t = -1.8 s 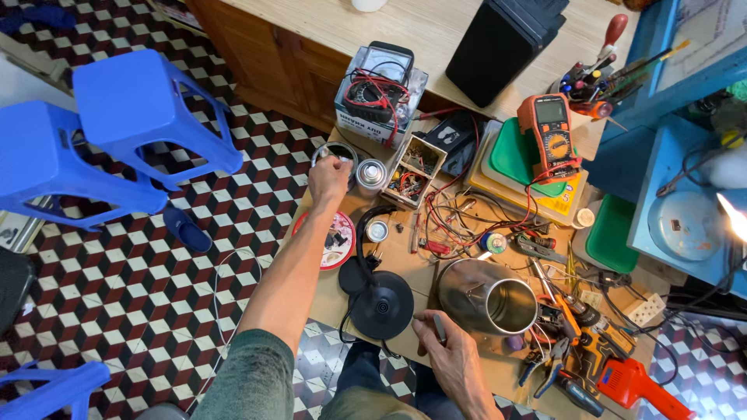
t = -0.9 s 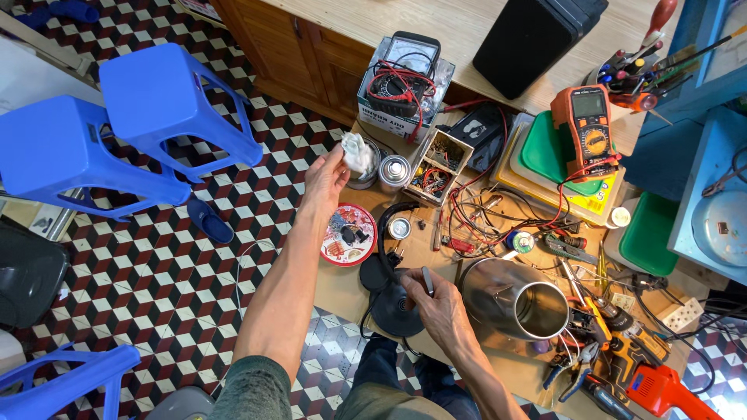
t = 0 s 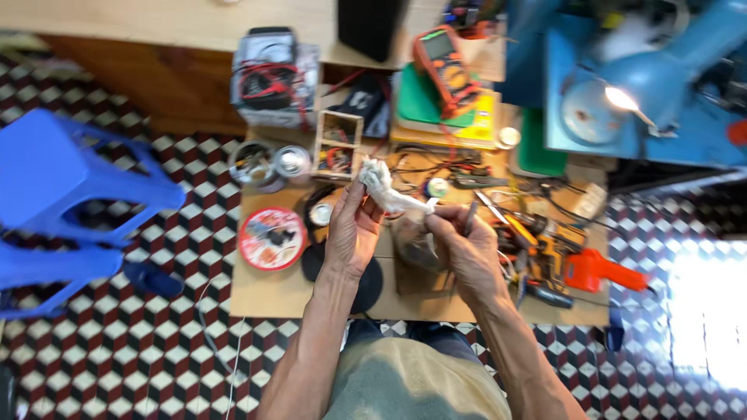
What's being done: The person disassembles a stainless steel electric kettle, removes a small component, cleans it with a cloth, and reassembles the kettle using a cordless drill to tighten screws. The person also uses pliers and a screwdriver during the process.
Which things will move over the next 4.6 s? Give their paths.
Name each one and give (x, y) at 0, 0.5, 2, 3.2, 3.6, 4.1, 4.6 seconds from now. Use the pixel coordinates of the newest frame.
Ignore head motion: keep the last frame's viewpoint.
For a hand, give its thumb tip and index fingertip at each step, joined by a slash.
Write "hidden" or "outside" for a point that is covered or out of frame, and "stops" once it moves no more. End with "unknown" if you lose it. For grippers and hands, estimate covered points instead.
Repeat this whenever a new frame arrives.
white cloth: (391, 194) (543, 205) (563, 186) (576, 191) (576, 194) (576, 189) (579, 188)
metal tweezers: (469, 218) (615, 219) (609, 185) stops
left hand: (356, 185)/(364, 174) (483, 204)/(480, 204) (541, 183)/(549, 187) (567, 189)/(562, 191) (567, 186)/(567, 189) (572, 185)/(563, 190) (577, 185)/(565, 187)
right hand: (434, 218)/(431, 219) (573, 215)/(579, 219) (579, 185)/(579, 183) (585, 192)/(575, 188) (589, 188)/(579, 187) stops

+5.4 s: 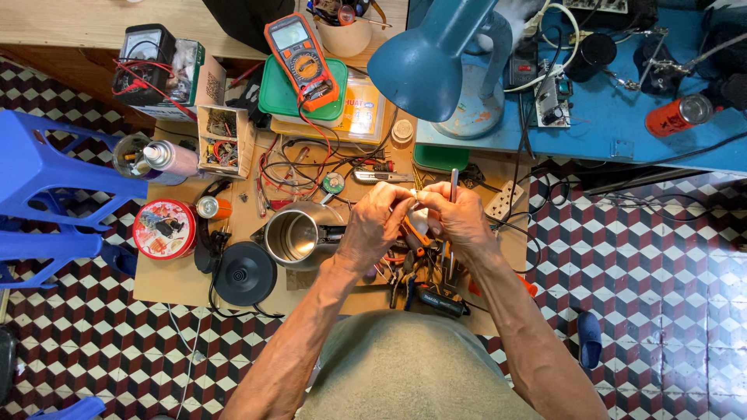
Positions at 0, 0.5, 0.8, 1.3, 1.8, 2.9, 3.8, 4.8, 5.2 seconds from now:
white cloth: (418, 210) (412, 190) (408, 194) (432, 181) (451, 177) (439, 180) (421, 171) (395, 169) (395, 175)
metal tweezers: (454, 186) (449, 191) (447, 191) (444, 192) (442, 192) (445, 193) (436, 182) hidden hidden
left hand: (409, 200)/(407, 194) (392, 190)/(401, 190) (390, 192)/(400, 193) (397, 191)/(403, 191) (399, 191)/(402, 195) (397, 185)/(409, 187) (399, 181)/(401, 184) (379, 155)/(391, 157) (388, 164)/(391, 171)
right hand: (422, 193)/(419, 197) (414, 194)/(409, 190) (415, 193)/(411, 193) (413, 191)/(408, 190) (411, 192)/(412, 194) (420, 191)/(419, 193) (411, 177)/(408, 181) (403, 160)/(403, 170) (398, 160)/(402, 169)

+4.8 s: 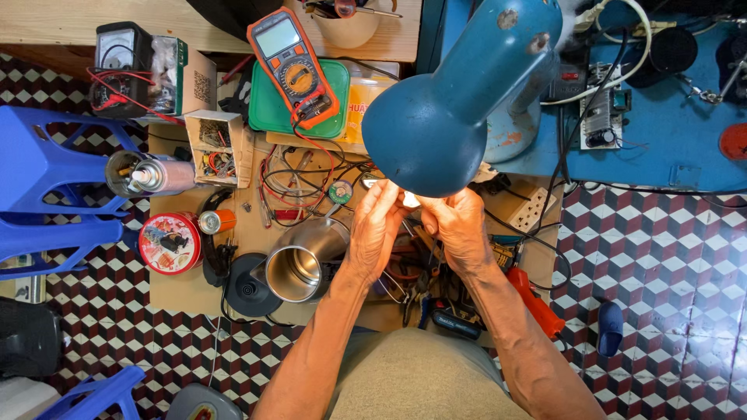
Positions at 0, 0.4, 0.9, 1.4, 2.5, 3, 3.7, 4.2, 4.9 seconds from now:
white cloth: (411, 199) (410, 201) (408, 196) (406, 199) (403, 203) (409, 194) (408, 195) (439, 183) (438, 202)
left hand: (391, 182)/(405, 182) (401, 186)/(405, 191) (396, 186)/(407, 186) (400, 190)/(401, 192) (392, 188)/(408, 190) (391, 193)/(397, 193) (381, 199)/(394, 197) (397, 199)/(406, 200) (401, 205)/(414, 212)
right hand: (420, 189)/(419, 200) (414, 187)/(418, 198) (419, 185)/(410, 193) (412, 191)/(406, 185) (415, 194)/(408, 187) (413, 196)/(408, 198) (411, 200)/(407, 201) (412, 197)/(404, 201) (414, 221)/(418, 216)

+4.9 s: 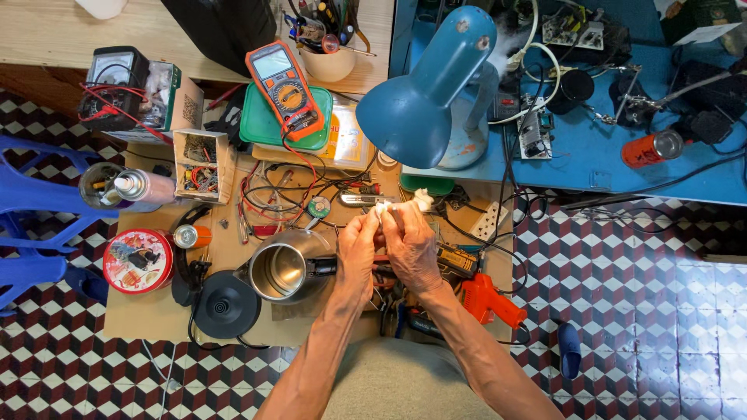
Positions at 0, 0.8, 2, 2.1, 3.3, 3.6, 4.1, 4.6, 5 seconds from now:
white cloth: (404, 204) (410, 237) (390, 242) (388, 239) (400, 219) (394, 216) (396, 213) (388, 214) (386, 217)
metal tweezers: (419, 206) (436, 219) (420, 224) (419, 222) (417, 215) (422, 209) (429, 212) (420, 214) (421, 211)
left hand: (372, 210)/(383, 219) (405, 230)/(404, 220) (381, 235)/(388, 227) (378, 231)/(386, 223) (381, 227)/(382, 219) (391, 220)/(387, 211) (385, 208)/(387, 210) (371, 213)/(378, 213) (371, 219)/(371, 221)
right hand: (384, 215)/(387, 212) (418, 220)/(417, 237) (399, 224)/(396, 236) (396, 223)/(393, 235) (394, 220)/(393, 223) (398, 209)/(398, 224) (405, 211)/(404, 218) (401, 212)/(394, 220) (399, 209)/(392, 215)

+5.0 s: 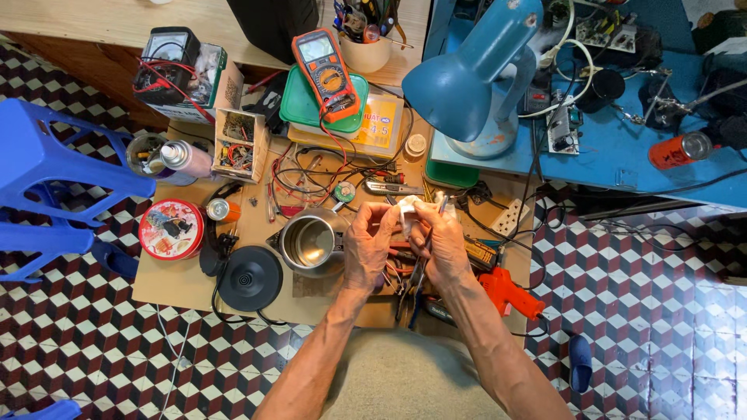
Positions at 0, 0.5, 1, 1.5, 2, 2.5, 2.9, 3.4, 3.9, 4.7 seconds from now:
white cloth: (409, 210) (409, 206) (421, 218) (390, 248) (394, 227) (373, 212) (369, 205) (341, 167) (343, 176) (347, 192)
stainless steel kettle: (314, 243) (314, 243) (314, 243) (318, 234) (330, 227) (329, 223) (327, 222) (330, 230) stops
metal tweezers: (442, 207) (441, 209) (458, 213) (418, 238) (412, 227) (397, 210) (392, 206) (332, 205) (348, 207) (348, 206)
left hand: (394, 210)/(393, 213) (376, 212)/(386, 212) (350, 237)/(346, 235) (315, 212)/(311, 212) (317, 178)/(316, 181) (314, 171)/(313, 175) (314, 170)/(313, 174) (338, 176)/(336, 177) (342, 176)/(340, 176) (345, 179)/(340, 180)
right hand: (421, 203)/(414, 209) (421, 202)/(412, 208) (424, 212)/(427, 210) (391, 244)/(391, 244) (389, 229)/(385, 229) (374, 214)/(373, 218) (367, 208)/(367, 209) (341, 213)/(340, 202) (354, 214)/(358, 196) (358, 215)/(355, 203)

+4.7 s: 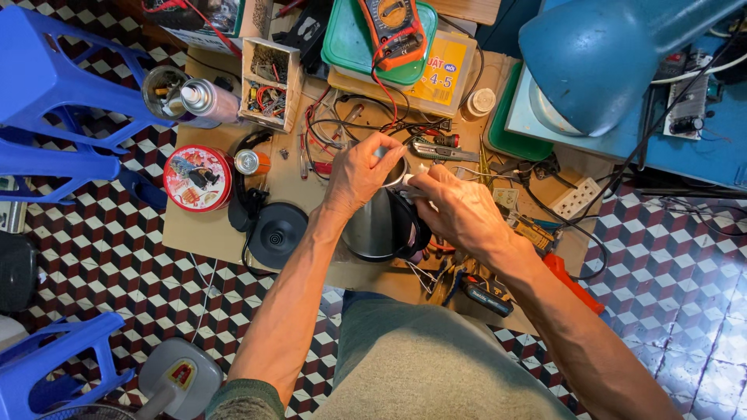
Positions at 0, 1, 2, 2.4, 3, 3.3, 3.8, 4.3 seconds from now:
white cloth: (411, 178) hidden (396, 159) (435, 183) (469, 192) stops
stainless steel kettle: (381, 212) (375, 217) (370, 212) (346, 210) (344, 214) (343, 212) (358, 211) (371, 222)
metal tweezers: (406, 190) (400, 188) (441, 201) (454, 205) (422, 227) (422, 224) (435, 210) (452, 207)
left hand: (402, 151)/(394, 151) (403, 152)/(397, 148) (366, 140)/(362, 138) (290, 163)/(290, 162) (278, 183)/(281, 182) (275, 187)/(279, 189) (297, 203)/(301, 202) (371, 194)/(363, 193)
right hand: (416, 202)/(415, 186) (408, 201)/(397, 177) (389, 185)/(387, 177) (459, 185)/(466, 187) (407, 231)/(409, 236) (403, 226)/(405, 231) (416, 216)/(422, 223) (444, 217)/(442, 218)

